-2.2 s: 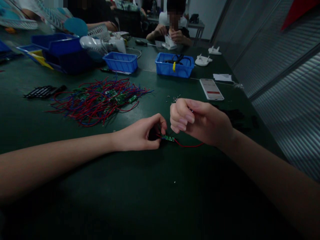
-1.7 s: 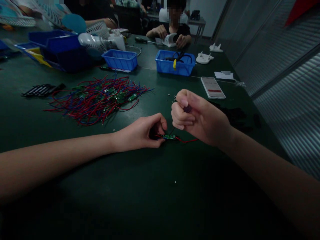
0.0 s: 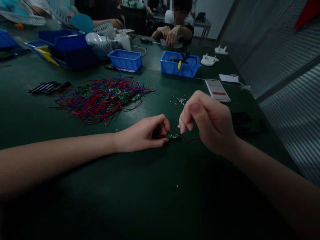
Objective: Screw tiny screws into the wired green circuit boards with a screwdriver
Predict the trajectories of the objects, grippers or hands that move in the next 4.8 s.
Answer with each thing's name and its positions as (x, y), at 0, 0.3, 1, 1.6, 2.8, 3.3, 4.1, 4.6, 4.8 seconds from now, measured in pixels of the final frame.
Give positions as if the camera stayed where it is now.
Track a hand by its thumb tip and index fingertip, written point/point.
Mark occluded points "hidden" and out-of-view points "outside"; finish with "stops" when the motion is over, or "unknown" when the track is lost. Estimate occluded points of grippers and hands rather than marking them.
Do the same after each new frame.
purple-handled screwdriver: (185, 121) (180, 123) (184, 122) (186, 123) (194, 120) (184, 123) (187, 125) (186, 122) (193, 120)
right hand: (194, 101)/(190, 120) (180, 118)/(172, 119) (184, 117)/(181, 114) (188, 117)/(179, 110) (182, 116)/(191, 114) (181, 119)/(183, 114) (177, 123)/(183, 116) (185, 117)/(184, 113) (182, 119)/(193, 113)

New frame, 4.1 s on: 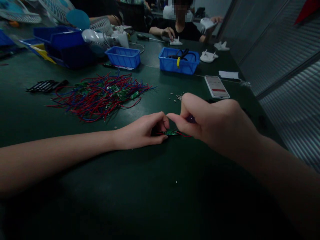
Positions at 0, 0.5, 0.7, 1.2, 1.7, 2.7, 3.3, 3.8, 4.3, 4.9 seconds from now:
purple-handled screwdriver: (186, 121) (185, 118) (192, 116) (185, 118) (183, 120) (191, 117) (193, 116) (185, 120) (186, 122) (187, 124)
right hand: (175, 119)/(181, 112) (183, 113)/(183, 109) (181, 115)/(192, 109) (176, 119)/(179, 110) (181, 114)/(176, 107) (182, 113)/(189, 108) (183, 107)/(193, 111) (186, 114)/(182, 111) (173, 130)/(172, 126) (177, 122)/(189, 119)

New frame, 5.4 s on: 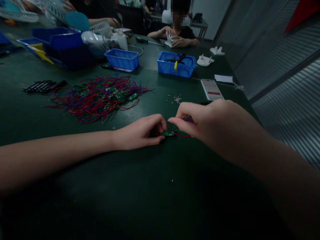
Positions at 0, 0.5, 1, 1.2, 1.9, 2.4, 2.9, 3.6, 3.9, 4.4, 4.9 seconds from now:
purple-handled screwdriver: (184, 121) (175, 124) (184, 122) (176, 123) (179, 121) (186, 119) (187, 122) (184, 120) (186, 120) (186, 119) (183, 119)
right hand: (175, 119)/(181, 116) (180, 124)/(172, 116) (175, 117)/(184, 114) (178, 120)/(171, 111) (183, 118)/(175, 107) (177, 109)/(191, 108) (174, 124)/(182, 114) (174, 123)/(176, 116) (177, 118)/(182, 110) (174, 119)/(183, 112) (180, 117)/(182, 111)

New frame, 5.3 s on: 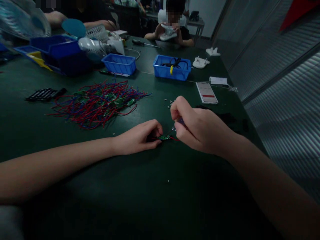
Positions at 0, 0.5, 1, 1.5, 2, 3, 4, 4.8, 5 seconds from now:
purple-handled screwdriver: (176, 126) (176, 127) (174, 124) (181, 123) (181, 126) (181, 125) (182, 119) stops
right hand: (172, 124)/(172, 118) (167, 128)/(175, 123) (172, 121)/(174, 119) (172, 115)/(179, 126) (175, 116)/(181, 127) (177, 115)/(181, 127) (182, 106)/(182, 118) stops

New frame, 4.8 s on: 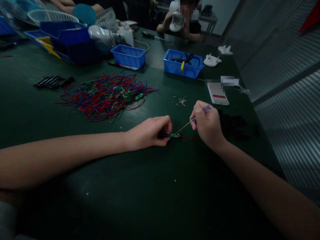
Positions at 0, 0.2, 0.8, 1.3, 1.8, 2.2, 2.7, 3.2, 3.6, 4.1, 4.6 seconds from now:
purple-handled screwdriver: (194, 119) (194, 119) (194, 125) (190, 126) (192, 126) (191, 129) (188, 128) (189, 123) (193, 130) (187, 128) (189, 127)
right hand: (194, 105)/(193, 119) (194, 105)/(193, 118) (183, 119)/(190, 114) (191, 125)/(192, 123) (192, 123)/(188, 120) (186, 132)/(191, 131) (192, 127)/(188, 123) (190, 120)/(192, 117) (182, 132)/(195, 125) (184, 132)/(183, 121) (191, 126)/(186, 120)

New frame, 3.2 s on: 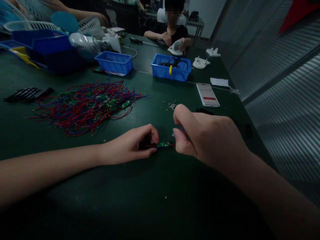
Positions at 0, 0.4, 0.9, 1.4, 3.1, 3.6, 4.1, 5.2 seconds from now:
purple-handled screwdriver: (175, 133) (179, 141) (172, 139) (174, 138) (183, 139) (174, 139) (177, 135) (176, 138)
right hand: (175, 130)/(178, 126) (167, 144)/(182, 134) (168, 146)/(167, 132) (177, 137)/(172, 129) (169, 139)/(179, 131) (173, 137)/(167, 120) (173, 134)/(174, 128) (172, 140)/(167, 130)

